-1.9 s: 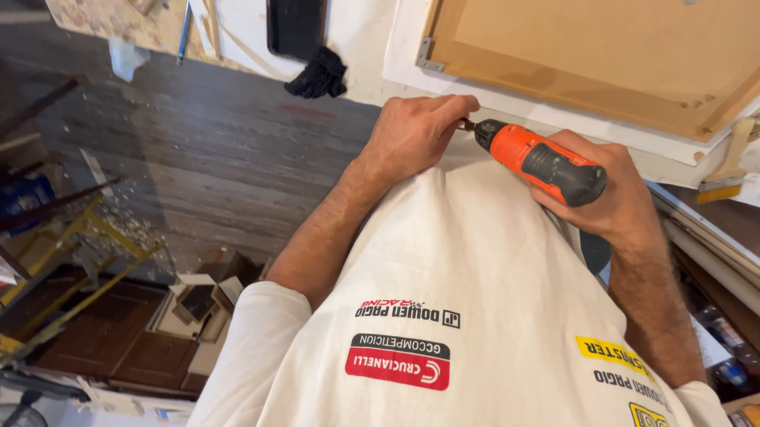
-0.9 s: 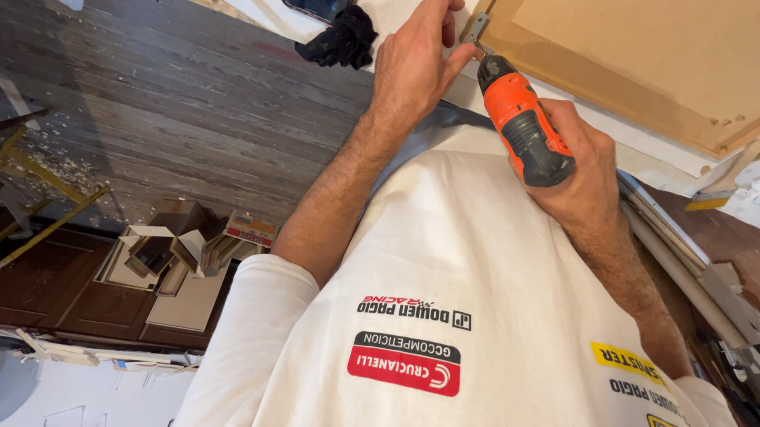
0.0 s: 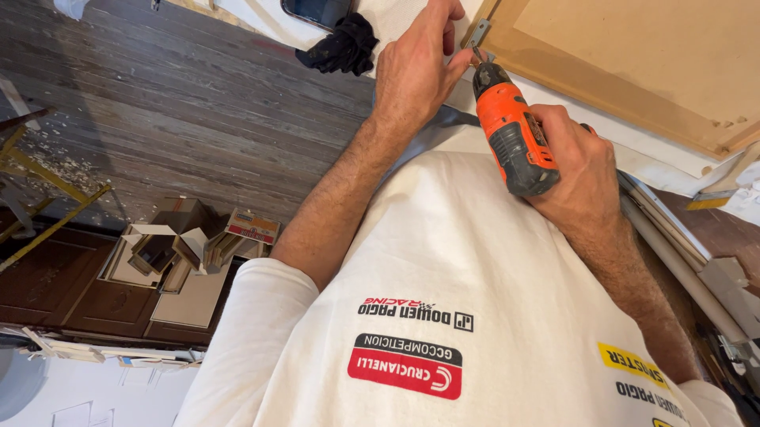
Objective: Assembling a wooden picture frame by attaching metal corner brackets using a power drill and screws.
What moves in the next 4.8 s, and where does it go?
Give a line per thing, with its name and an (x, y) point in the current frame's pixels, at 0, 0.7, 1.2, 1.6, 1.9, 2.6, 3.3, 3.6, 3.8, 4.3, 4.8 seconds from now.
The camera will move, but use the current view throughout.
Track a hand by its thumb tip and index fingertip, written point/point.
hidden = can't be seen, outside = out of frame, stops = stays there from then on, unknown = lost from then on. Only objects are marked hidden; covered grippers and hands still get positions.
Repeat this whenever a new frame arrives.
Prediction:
orange and black cordless drill: (512, 129) (511, 127) (510, 124) (509, 122) (509, 123) (509, 122) (579, 130) (651, 140) (684, 155) (727, 162) (712, 167)
small metal screw: hidden hidden hidden hidden hidden hidden hidden hidden hidden (642, 154) (618, 159)
left hand: (468, 60)/(453, 24) (466, 59)/(457, 22) (466, 58)/(457, 20) (463, 56)/(456, 21) (466, 59)/(457, 22) (468, 61)/(457, 25) (487, 58)/(464, 23) (564, 86)/(603, 61) (599, 103)/(632, 106) (643, 155)/(642, 159) (611, 158)/(617, 157)
right hand: (524, 144)/(531, 121) (512, 145)/(536, 129) (503, 141)/(536, 128) (503, 139)/(536, 127) (504, 139)/(535, 125) (504, 142)/(535, 124) (556, 154)/(583, 131) (614, 155)/(629, 158) (648, 167)/(673, 182) (684, 178)/(694, 183) (669, 185)/(673, 189)

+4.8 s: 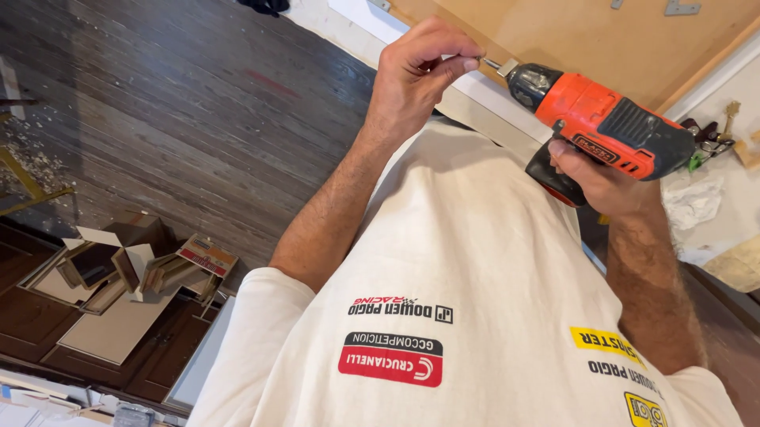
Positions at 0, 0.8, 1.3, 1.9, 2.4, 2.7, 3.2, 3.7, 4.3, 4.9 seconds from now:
orange and black cordless drill: (594, 122) (493, 103) (460, 51) (467, 47) (458, 45) (453, 49) (448, 35) (455, 20) stops
small metal screw: (482, 58) (411, 88) (387, 30) (392, 14) (392, 13) (395, 14) (398, 13) (402, 13) (403, 14) hidden
left hand: (478, 61)/(479, 53) (410, 85)/(413, 84) (390, 34)/(361, 15) (389, 10)/(388, 41) (390, 15)/(395, 36) (392, 20)/(391, 46) (395, 20)/(395, 42) (399, 18)/(400, 39) stops
right hand: (560, 144)/(565, 149) (484, 129)/(494, 114) (460, 81)/(470, 80) (455, 71)/(473, 73) (453, 71)/(460, 48) (457, 76)/(467, 51) (450, 66)/(459, 36) (455, 46)/(466, 21) (465, 48)/(478, 27) (456, 48)/(470, 29)

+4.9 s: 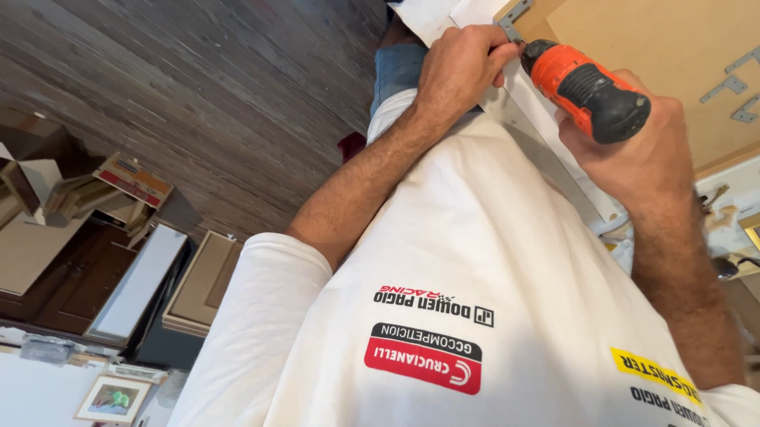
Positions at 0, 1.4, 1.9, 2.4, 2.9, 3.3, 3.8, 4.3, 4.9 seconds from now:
orange and black cordless drill: (581, 90) (632, 170) (648, 176) (648, 195) (596, 180) (549, 128) (538, 122) (542, 117) (560, 104)
small metal screw: hidden (610, 122) (614, 108) (602, 134) (525, 128) (507, 53) (504, 44) (506, 42) (504, 49)
left hand: (514, 47)/(503, 72) (610, 127)/(605, 121) (602, 112)/(604, 113) (593, 131)/(591, 136) (523, 135)/(527, 131) (507, 54)/(478, 69) (505, 45)/(492, 62) (505, 44)/(492, 60) (505, 53)/(488, 57)
right hand: (572, 117)/(591, 101) (594, 174)/(585, 178) (608, 182)/(601, 185) (616, 198)/(622, 196) (577, 200)/(585, 185) (547, 148)/(564, 123) (538, 133)/(553, 116) (542, 130)/(559, 120) (553, 139)/(581, 118)

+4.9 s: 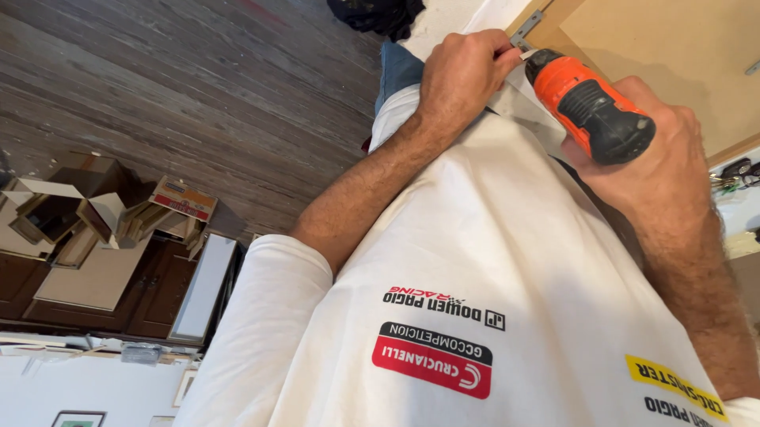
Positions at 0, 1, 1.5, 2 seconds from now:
orange and black cordless drill: (585, 106) (604, 101) (593, 123) outside
left hand: (521, 55)/(503, 60) (534, 62)/(510, 64) (541, 56)/(512, 63) (517, 56)/(502, 71)
right hand: (581, 142)/(610, 118) (601, 127)/(628, 123) (591, 148)/(606, 104) (736, 201)/outside

